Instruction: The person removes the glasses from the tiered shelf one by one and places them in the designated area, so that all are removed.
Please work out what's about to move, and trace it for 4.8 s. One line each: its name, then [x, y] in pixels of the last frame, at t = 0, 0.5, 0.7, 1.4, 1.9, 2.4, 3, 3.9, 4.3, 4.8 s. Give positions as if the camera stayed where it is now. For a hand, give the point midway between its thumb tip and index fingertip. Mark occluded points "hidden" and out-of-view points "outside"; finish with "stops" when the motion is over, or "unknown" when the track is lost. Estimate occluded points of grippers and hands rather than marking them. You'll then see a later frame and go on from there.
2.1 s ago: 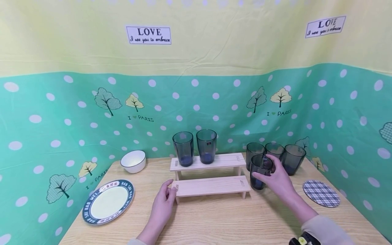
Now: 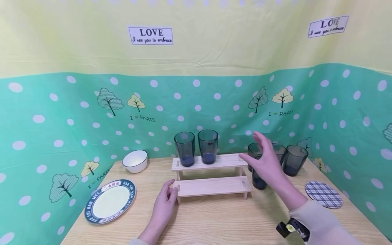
dark blue-grey drinking glass: [208, 146] [208, 146] [208, 146] [208, 147] [208, 147] [209, 148] [218, 149] [241, 153] [255, 150] [270, 150]
right hand: [246, 142] [225, 136] [217, 137] [208, 138] [207, 138] [207, 138] [216, 140] [241, 143] [256, 140] [272, 140]

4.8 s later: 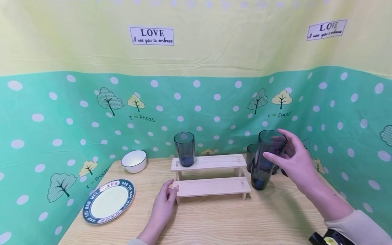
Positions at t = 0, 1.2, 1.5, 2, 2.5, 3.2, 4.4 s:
dark blue-grey drinking glass: [269, 151] [292, 160] [290, 166] [285, 172] [283, 173] [281, 171] [282, 170]
right hand: [272, 140] [293, 150] [292, 157] [286, 164] [284, 165] [282, 165] [222, 137]

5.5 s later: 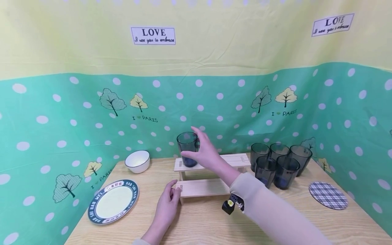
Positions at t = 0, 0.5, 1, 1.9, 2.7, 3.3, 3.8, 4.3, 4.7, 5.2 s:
dark blue-grey drinking glass: [188, 149] [188, 149] [189, 150] [206, 151] [242, 154] [278, 158] [302, 163] [315, 168] [315, 171] [311, 172]
right hand: [184, 140] [184, 141] [185, 141] [201, 142] [240, 143] [278, 147] [303, 151] [319, 157] [320, 159] [313, 162]

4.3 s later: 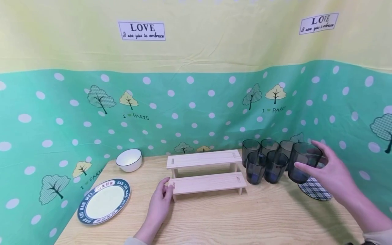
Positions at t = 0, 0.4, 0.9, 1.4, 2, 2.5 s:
dark blue-grey drinking glass: [303, 163] [303, 165] [299, 167] stops
right hand: [306, 152] [307, 154] [301, 157] [298, 158] [296, 159] [298, 156]

